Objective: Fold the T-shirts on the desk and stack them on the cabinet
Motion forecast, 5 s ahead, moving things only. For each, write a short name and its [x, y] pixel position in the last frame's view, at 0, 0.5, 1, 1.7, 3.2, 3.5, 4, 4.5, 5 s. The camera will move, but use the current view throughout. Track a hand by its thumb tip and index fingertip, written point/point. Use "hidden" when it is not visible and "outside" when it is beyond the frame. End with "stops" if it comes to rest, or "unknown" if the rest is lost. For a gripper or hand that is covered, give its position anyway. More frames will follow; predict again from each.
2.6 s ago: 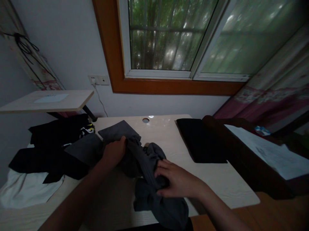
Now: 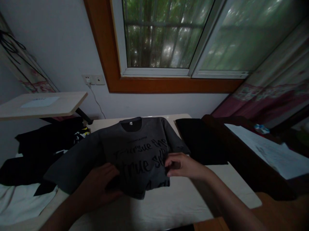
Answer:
gray T-shirt with black lettering: [138, 160] [135, 154] [131, 147] [128, 145] [133, 148] [133, 158] [133, 172] [134, 171] [132, 187]
left hand: [118, 191]/[119, 178] [117, 163]/[121, 154] [110, 144]/[111, 144] [104, 140]/[112, 145] [112, 149]/[115, 143] [96, 148]/[98, 145] [110, 169]/[117, 165] [122, 168]/[122, 165] [106, 171]/[103, 178]
right hand: [168, 177]/[168, 170] [159, 159]/[156, 157] [153, 147]/[149, 144] [167, 139]/[165, 137] [186, 131]/[186, 130] [196, 130]/[192, 128] [179, 159]/[166, 149] [166, 151]/[161, 147] [167, 167]/[160, 164]

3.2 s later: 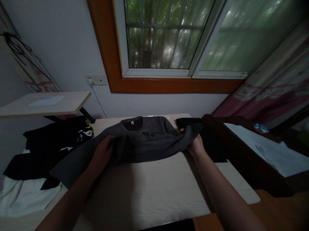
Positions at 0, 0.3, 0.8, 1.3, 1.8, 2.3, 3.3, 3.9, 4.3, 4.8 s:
gray T-shirt with black lettering: [135, 145] [136, 154] [136, 167] [136, 167] [135, 182] [137, 180] [134, 175] [134, 175] [135, 174] [136, 174]
left hand: [115, 145]/[118, 140] [101, 144]/[102, 141] [114, 163]/[120, 160] [125, 164]/[125, 161] [110, 166]/[106, 174] [121, 141]/[121, 134] [119, 134]/[117, 127] stops
right hand: [186, 129]/[186, 129] [196, 127]/[192, 126] [179, 155]/[167, 145] [167, 148]/[162, 145] [168, 163]/[161, 160] [151, 140]/[147, 135] unknown

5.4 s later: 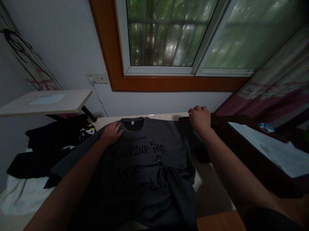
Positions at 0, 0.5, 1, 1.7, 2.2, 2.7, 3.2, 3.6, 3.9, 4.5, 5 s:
gray T-shirt with black lettering: [139, 171] [138, 168] [139, 165] [139, 164] [139, 160] [138, 154] [138, 156] [138, 159] [138, 158] [138, 150] [139, 142]
left hand: [122, 130]/[121, 124] [124, 128]/[123, 121] [125, 125]/[124, 119] [116, 136]/[115, 135] [115, 130]/[113, 125] [116, 125]/[114, 120] [116, 130]/[115, 124] [110, 149]/[112, 142] [110, 153]/[112, 146] [114, 138]/[114, 132] [116, 131]/[114, 124]
right hand: [190, 114]/[189, 113] [152, 132]/[152, 127] [157, 126]/[157, 121] [162, 128]/[162, 124] [163, 126]/[164, 123] [160, 120]/[162, 116] [161, 124]/[162, 119] [168, 139]/[166, 132] [171, 145]/[168, 139] [164, 130]/[163, 127] [162, 122]/[162, 118]

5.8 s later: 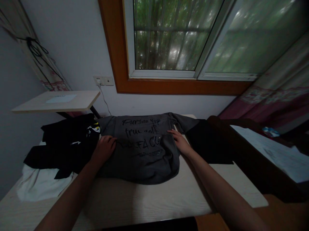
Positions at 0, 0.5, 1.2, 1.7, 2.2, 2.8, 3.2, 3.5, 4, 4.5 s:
left hand: [116, 143]/[117, 139] [116, 139]/[119, 133] [111, 143]/[111, 135] [107, 153]/[106, 141] [103, 152]/[102, 143] [101, 155]/[104, 143] [107, 153]/[103, 139] [109, 150]/[100, 137] [110, 152]/[104, 141] unknown
right hand: [169, 138]/[165, 136] [168, 135]/[164, 130] [170, 137]/[168, 129] [172, 140]/[170, 140] [197, 159]/[201, 159] [177, 151]/[177, 152] [176, 150]/[175, 150] [176, 150]/[176, 150] [176, 150]/[177, 151] [179, 157]/[184, 161]

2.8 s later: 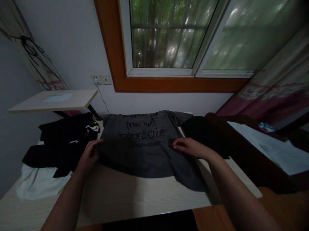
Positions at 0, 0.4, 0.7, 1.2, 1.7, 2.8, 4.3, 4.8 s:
gray T-shirt with black lettering: [141, 137] [141, 137] [141, 137] [141, 137] [141, 141] [142, 142] [143, 147] [143, 147]
left hand: [99, 153]/[102, 141] [105, 151]/[101, 137] [108, 148]/[98, 135] [109, 150]/[102, 140] unknown
right hand: [175, 147]/[174, 148] [174, 147]/[173, 147] [173, 147]/[174, 147] [174, 147]/[175, 147] [176, 153]/[181, 157] [188, 147]/[182, 145] [168, 146]/[166, 143] [163, 129]/[162, 127]

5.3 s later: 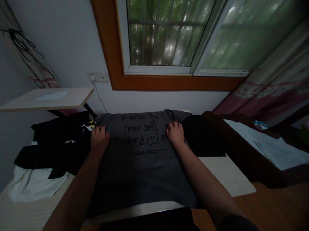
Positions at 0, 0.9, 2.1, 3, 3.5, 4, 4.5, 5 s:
gray T-shirt with black lettering: [141, 146] [140, 148] [139, 153] [139, 158] [138, 165] [138, 164] [137, 163] [136, 161]
left hand: [107, 132]/[106, 127] [105, 137]/[103, 132] [100, 153]/[95, 145] [98, 149]/[99, 141] [87, 167]/[92, 158] [111, 142]/[111, 137] [128, 125]/[125, 120] [116, 126]/[115, 121]
right hand: [169, 129]/[168, 125] [172, 132]/[169, 128] [173, 142]/[176, 134] [177, 139]/[174, 134] [186, 152]/[179, 144] [169, 134]/[168, 132] [145, 128]/[146, 122] [155, 122]/[155, 118]

